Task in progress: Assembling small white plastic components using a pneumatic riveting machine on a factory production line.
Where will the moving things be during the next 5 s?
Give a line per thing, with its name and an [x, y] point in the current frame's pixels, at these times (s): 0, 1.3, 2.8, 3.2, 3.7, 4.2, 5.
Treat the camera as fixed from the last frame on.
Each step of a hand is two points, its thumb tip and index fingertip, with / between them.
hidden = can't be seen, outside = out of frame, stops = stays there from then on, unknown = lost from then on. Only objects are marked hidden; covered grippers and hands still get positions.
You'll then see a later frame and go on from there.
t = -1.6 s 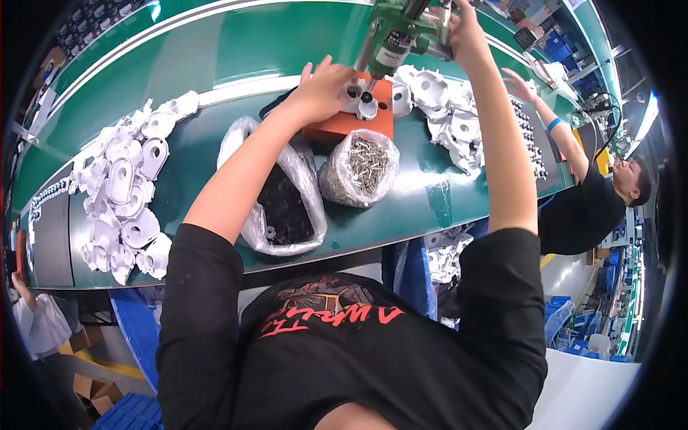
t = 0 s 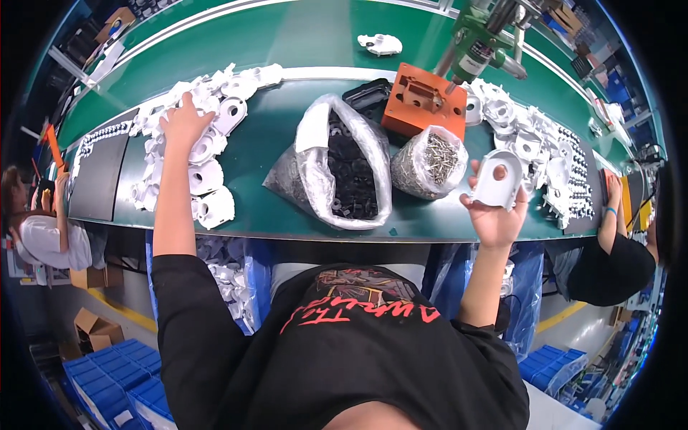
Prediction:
white arched plastic housing: [498, 178] [401, 152] [438, 98] [434, 103] [428, 103] stops
white plastic cover with socket: hidden [385, 146] [437, 90] [434, 96] [429, 95] stops
left hand: [211, 114]/[189, 94] [368, 175]/[379, 158] [425, 99]/[425, 95] [424, 103]/[421, 97] [414, 115]/[420, 95] [280, 90]/[275, 77] [334, 139]/[334, 130]
right hand: [523, 183]/[499, 155] [382, 182]/[420, 126] [443, 167]/[444, 158] [452, 165]/[454, 158] [452, 164]/[454, 156] [449, 164]/[452, 158] [455, 152]/[456, 149]

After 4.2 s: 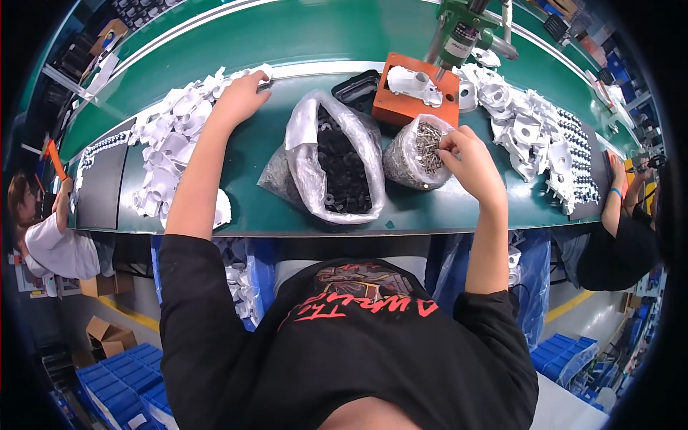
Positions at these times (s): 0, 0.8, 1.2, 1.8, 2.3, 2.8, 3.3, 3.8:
small black washer: hidden hidden hidden [341, 123] [376, 105] [424, 57] [428, 88] [426, 90]
small metal rivet: hidden [443, 138] [444, 139] [450, 143] [449, 141] [457, 133] [461, 133] [448, 95]
left hand: [268, 89]/[264, 77] [325, 134]/[325, 125] [331, 138]/[329, 128] [339, 127]/[336, 117] [374, 98]/[374, 98] [421, 53]/[415, 54] [426, 82]/[420, 76] [426, 77]/[425, 64]
right hand: [444, 152]/[446, 146] [449, 140]/[450, 137] [453, 143]/[451, 139] [457, 146]/[456, 142] [456, 147]/[454, 142] [468, 141]/[463, 136] [467, 135]/[464, 130] [453, 96]/[453, 94]

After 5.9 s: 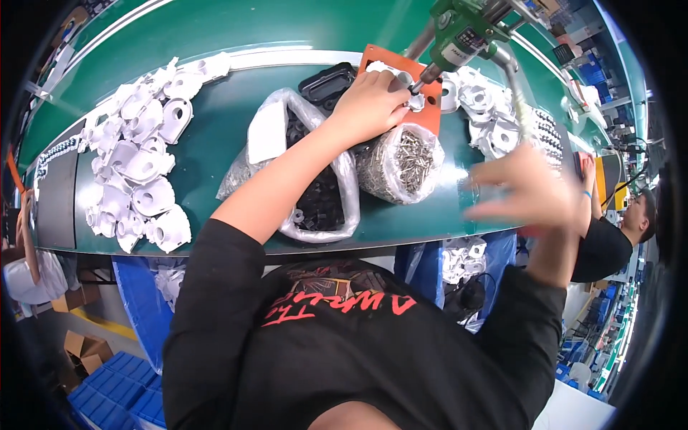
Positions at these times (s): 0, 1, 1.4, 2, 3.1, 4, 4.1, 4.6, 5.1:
metal press lever with red knob: [523, 116] [524, 23] stops
white arched plastic housing: [398, 88] [441, 70] [465, 61] stops
white plastic cover with socket: [397, 81] [440, 63] [464, 55] stops
white arched plastic housing: hidden hidden [464, 114] [475, 186] [342, 231] [403, 119] [400, 94] [420, 94] [408, 92]
white plastic cover with socket: [171, 228] [171, 228] [187, 224] [212, 218] [319, 222] [399, 109] [398, 85] [422, 85] [409, 84]
left hand: [405, 107]/[402, 95] [386, 45]/[367, 22] [224, 144]/[207, 119] [205, 216]/[197, 210] [326, 234]/[317, 189] [375, 130]/[366, 112] [379, 109]/[376, 84] [400, 90]/[404, 86] [390, 96]/[402, 88]
right hand: [479, 206]/[485, 185] [470, 99]/[466, 99] [464, 125]/[470, 124] [491, 201]/[495, 169] [341, 271]/[347, 234] [456, 177]/[465, 160] [440, 170]/[442, 164] [423, 168]/[425, 164] [427, 162]/[429, 161]

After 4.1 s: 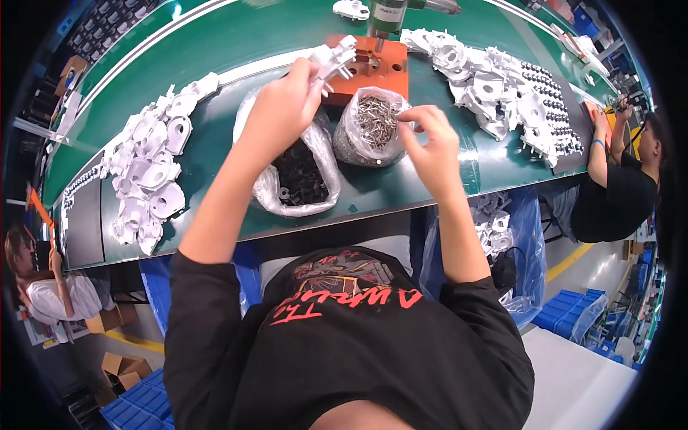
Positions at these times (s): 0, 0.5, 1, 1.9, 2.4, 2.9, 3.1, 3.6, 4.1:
white arched plastic housing: [334, 66] [371, 65] [361, 67] [356, 65] [356, 65] [356, 65] [356, 65] [356, 65] [362, 68]
white plastic cover with socket: [328, 58] [369, 56] [359, 59] [355, 59] [355, 59] [355, 59] [355, 59] [355, 59] [361, 61]
small black washer: hidden hidden hidden hidden hidden [304, 120] [338, 48] [358, 57] [374, 65]
small metal rivet: hidden hidden hidden [384, 116] [385, 118] [375, 118] [391, 99] [403, 64] [380, 57]
left hand: [321, 84]/[313, 65] [352, 67]/[355, 62] [345, 75]/[355, 66] [274, 152]/[269, 143] [296, 160]/[294, 143] [299, 123]/[290, 120] [330, 43]/[330, 39] [373, 52]/[365, 51] [347, 57]/[347, 43]
right hand: [402, 125]/[402, 119] [389, 129]/[390, 125] [391, 123]/[394, 122] [398, 116]/[394, 110] [402, 119]/[393, 115] [391, 119]/[384, 115] [397, 102]/[393, 97] [409, 66]/[409, 64] [379, 57]/[381, 53]

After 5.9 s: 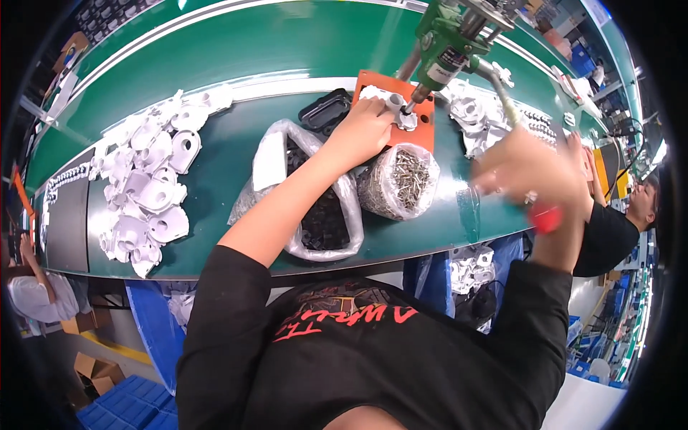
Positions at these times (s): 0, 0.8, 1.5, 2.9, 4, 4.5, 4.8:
metal press lever with red knob: [514, 116] [510, 61] stops
white arched plastic housing: [390, 111] [430, 122] [395, 125] stops
white plastic cover with socket: [390, 103] [431, 113] [365, 112] stops
white arched plastic housing: hidden hidden [521, 118] [335, 237] [328, 226] [323, 227] [324, 222]
white plastic cover with socket: hidden hidden hidden [318, 236] [312, 228] [311, 227] [311, 222]
left hand: [390, 127]/[392, 119] [407, 106]/[407, 75] [241, 135]/[226, 104] [307, 237]/[305, 202] [281, 204]/[290, 207] [277, 199]/[287, 205] [279, 196]/[289, 205]
right hand: [502, 176]/[504, 169] [504, 54]/[500, 60] [527, 110]/[529, 112] [338, 232]/[314, 174] [332, 222]/[318, 185] [328, 219]/[319, 189] [331, 208]/[319, 192]

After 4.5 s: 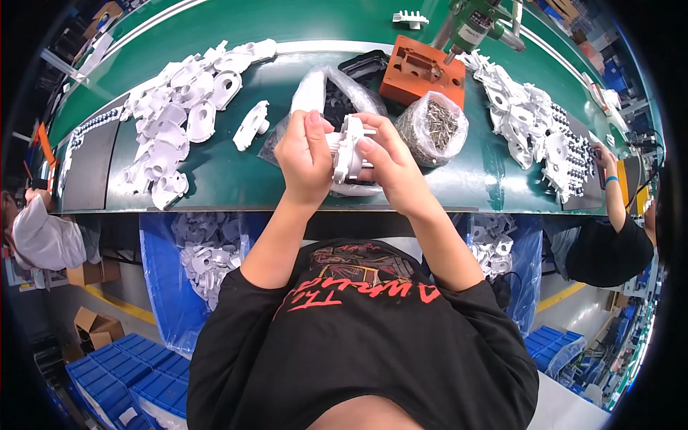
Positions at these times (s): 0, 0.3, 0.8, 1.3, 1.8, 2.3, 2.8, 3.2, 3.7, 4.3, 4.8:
white arched plastic housing: [354, 149] [354, 147] [356, 145] [354, 146] [358, 149] [350, 149] [354, 154] [383, 117] [436, 72] [435, 71] [421, 68]
white plastic cover with socket: [342, 148] [342, 146] [343, 144] [343, 145] [348, 148] [339, 147] [343, 152] [372, 103] [433, 64] [434, 63] [421, 62]
left hand: [313, 113]/[321, 126] [314, 113]/[322, 128] [316, 106]/[324, 126] [320, 107]/[326, 127] [341, 111]/[338, 135] [330, 112]/[334, 134] [333, 115]/[340, 130] [369, 138]/[356, 125] [417, 68]/[419, 65] [422, 76]/[420, 71] [371, 91]/[372, 83]
right hand: [359, 140]/[351, 118] [362, 133]/[350, 125] [366, 126]/[347, 127] [364, 127]/[340, 133] [365, 130]/[336, 140] [342, 155]/[341, 144] [338, 171]/[346, 135] [384, 138]/[390, 92] [454, 119]/[452, 111] [444, 123]/[445, 115] [454, 114]/[455, 108]

